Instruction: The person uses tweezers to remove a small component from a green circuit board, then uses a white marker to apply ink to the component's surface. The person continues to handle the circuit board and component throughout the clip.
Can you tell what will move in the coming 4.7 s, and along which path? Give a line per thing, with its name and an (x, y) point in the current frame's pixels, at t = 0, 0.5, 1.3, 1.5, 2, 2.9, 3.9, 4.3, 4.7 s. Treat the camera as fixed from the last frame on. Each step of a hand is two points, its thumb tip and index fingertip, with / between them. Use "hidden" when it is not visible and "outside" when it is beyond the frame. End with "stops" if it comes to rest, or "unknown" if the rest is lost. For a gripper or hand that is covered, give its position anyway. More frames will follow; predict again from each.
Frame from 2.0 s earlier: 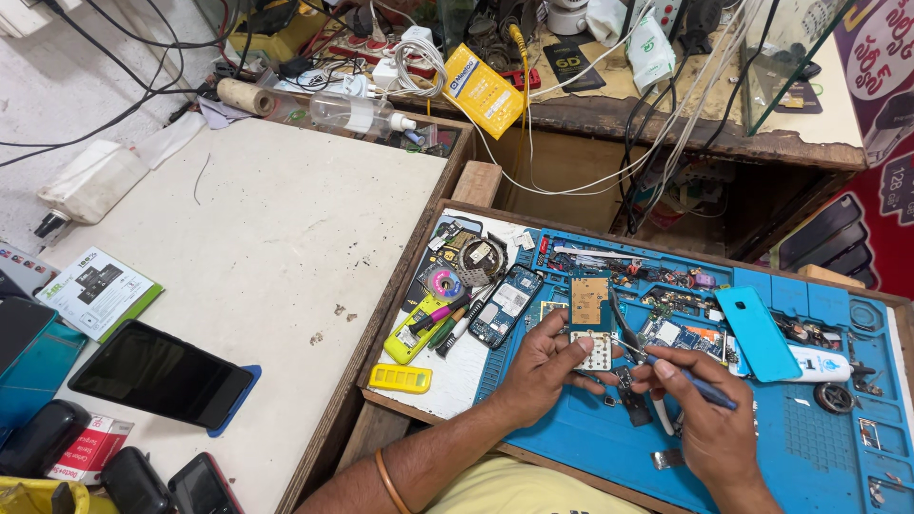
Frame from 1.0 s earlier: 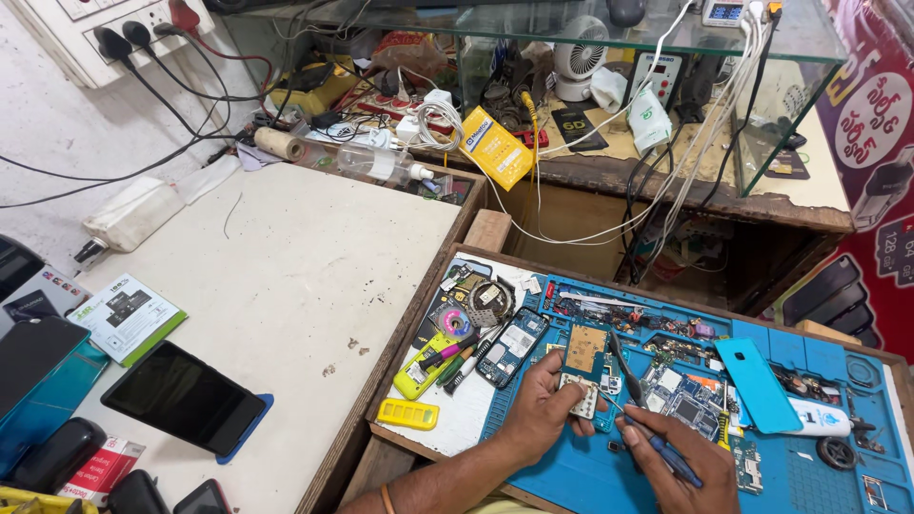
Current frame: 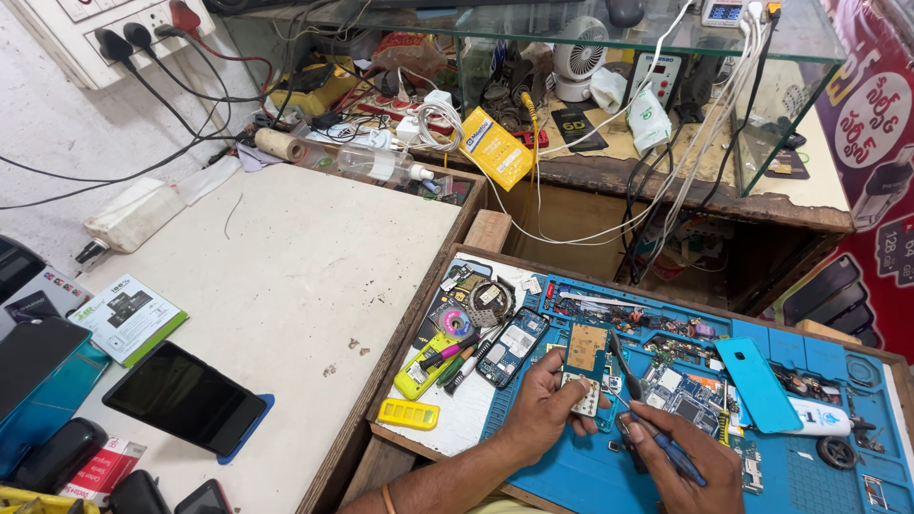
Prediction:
blue-handled screwdriver: (664, 444) (663, 448) (661, 449) (661, 449) (658, 448) (658, 446) (653, 449) (652, 451) (644, 454)
right hand: (636, 428)/(638, 410) (635, 437)/(638, 408) (634, 435)/(633, 409) (634, 437)/(632, 409) (633, 440)/(633, 408) (632, 436)/(635, 406) (627, 439)/(630, 407) stops

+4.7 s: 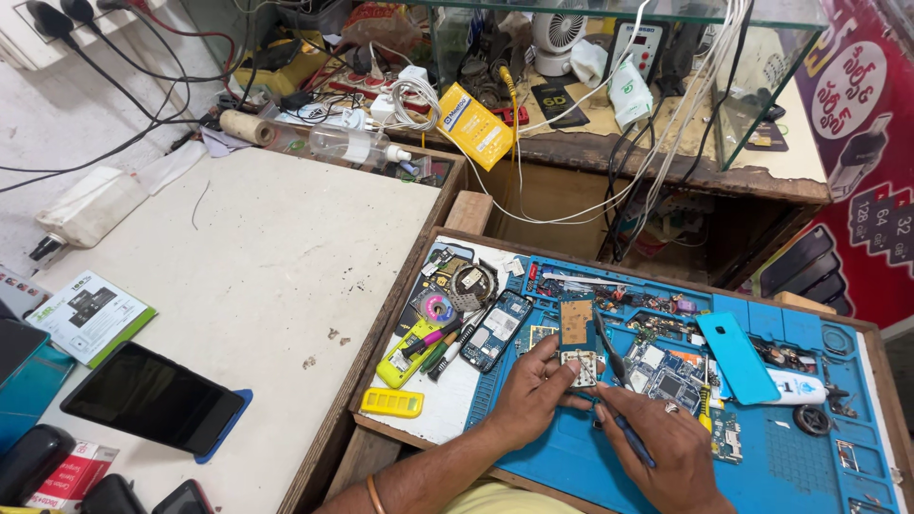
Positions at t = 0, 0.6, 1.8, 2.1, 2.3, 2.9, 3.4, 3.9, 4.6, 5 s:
green phone circuit board with white keypad: (577, 341) (579, 341) (575, 350) (575, 355) (573, 353) (568, 341) (570, 333) (612, 361) (614, 373) (593, 349)
blue-handled screwdriver: (626, 430) (626, 428) (661, 404) (661, 408) (657, 412) (671, 417) (653, 435) (683, 404) (689, 402) (704, 421)
left hand: (575, 362)/(587, 342) (576, 361)/(589, 341) (582, 369)/(589, 351) (583, 372)/(590, 357) (580, 369)/(588, 362) (560, 345)/(573, 358) (543, 334)/(576, 350) (598, 397)/(595, 345) (602, 409)/(593, 349) (585, 379)/(575, 329)
right hand: (602, 416)/(604, 388) (604, 413)/(604, 388) (639, 401)/(628, 380) (637, 404)/(625, 384) (630, 410)/(622, 386) (644, 410)/(641, 379) (623, 416)/(620, 393) (653, 395)/(656, 369) (658, 386)/(654, 369) (686, 401)/(680, 373)

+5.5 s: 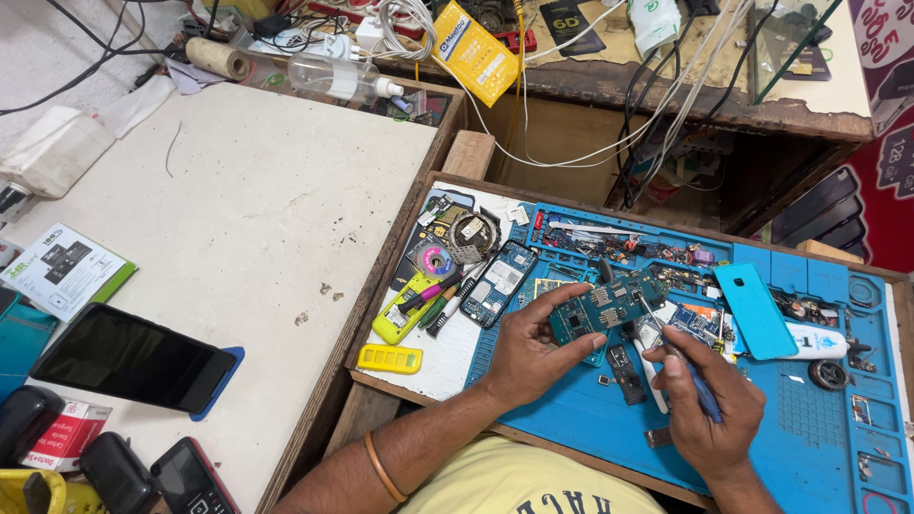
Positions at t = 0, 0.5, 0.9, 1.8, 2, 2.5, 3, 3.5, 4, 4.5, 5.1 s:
green phone circuit board with white keypad: (608, 306) (606, 305) (602, 302) (591, 299) (588, 298) (619, 327) (595, 333) (602, 334) (599, 330) stops
blue-handled screwdriver: (691, 374) (690, 376) (685, 384) (662, 386) (685, 388) (700, 358) (666, 354) stops
left hand: (596, 341)/(587, 288) (595, 338)/(587, 287) (595, 334)/(583, 283) (588, 331)/(577, 280) (586, 330)/(574, 280) (598, 362)/(602, 308) (575, 343)/(589, 308) (565, 304)/(576, 317) (572, 314)/(581, 323) (570, 308)/(584, 318) (580, 330)/(591, 315)
right hand: (671, 357)/(670, 330) (670, 359)/(669, 332) (662, 368)/(660, 343) (642, 371)/(640, 346) (660, 363)/(658, 341) (665, 352)/(681, 317) (628, 374)/(649, 318) stops

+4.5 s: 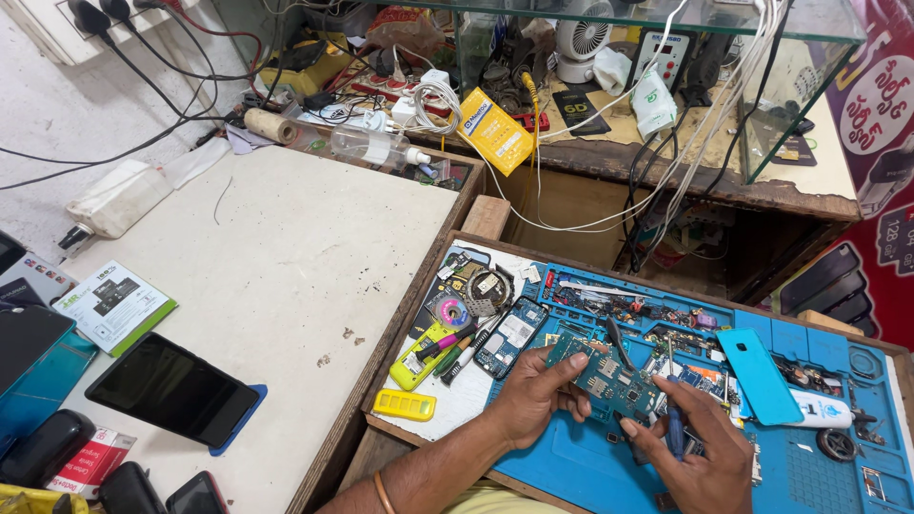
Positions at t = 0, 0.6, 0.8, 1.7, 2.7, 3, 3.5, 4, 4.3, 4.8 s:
green phone circuit board with white keypad: (607, 377) (611, 376) (608, 374) (607, 374) (605, 367) (606, 368) (613, 365) (614, 370) (612, 374) (628, 379)
blue-handled screwdriver: (674, 415) (677, 413) (675, 413) (669, 411) hidden hidden hidden hidden hidden (674, 374)
left hand: (580, 357)/(594, 367) (588, 377)/(599, 365) (585, 374)/(600, 362) (584, 374)/(599, 360) (581, 365)/(580, 364) (584, 366)/(579, 365) (588, 373)/(584, 369) (551, 335)/(570, 335) (565, 345)/(569, 336) (572, 350)/(579, 353)
right hand: (631, 430)/(657, 381) (636, 425)/(658, 379) (635, 426)/(656, 380) (629, 424)/(652, 380) (646, 422)/(636, 402) (650, 417)/(634, 411) (662, 411)/(649, 404) (671, 405)/(654, 402) (669, 410)/(655, 404) (691, 401)/(679, 390)

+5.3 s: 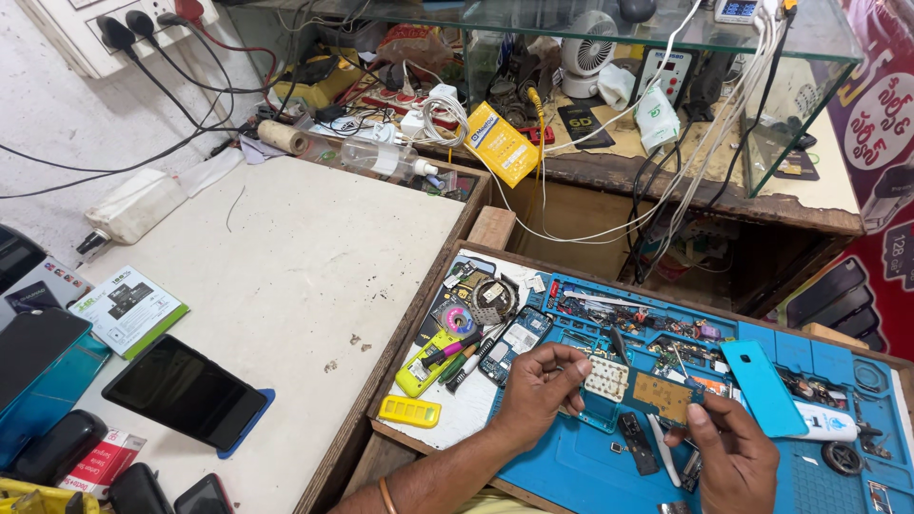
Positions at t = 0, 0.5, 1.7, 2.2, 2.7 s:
green phone circuit board with white keypad: (640, 388) (666, 410) (648, 381) (611, 337) (658, 188)
blue-handled screwdriver: (687, 380) (696, 374) hidden (648, 408) (598, 422)
left hand: (584, 366)/(588, 366) (601, 401)/(604, 395) (586, 370)/(588, 363) (565, 345)/(564, 338) (586, 208)/(586, 191)
right hand: (700, 410)/(695, 395) (732, 402)/(707, 401) (700, 416)/(694, 399) (640, 426)/(655, 401) (808, 432)/(696, 363)

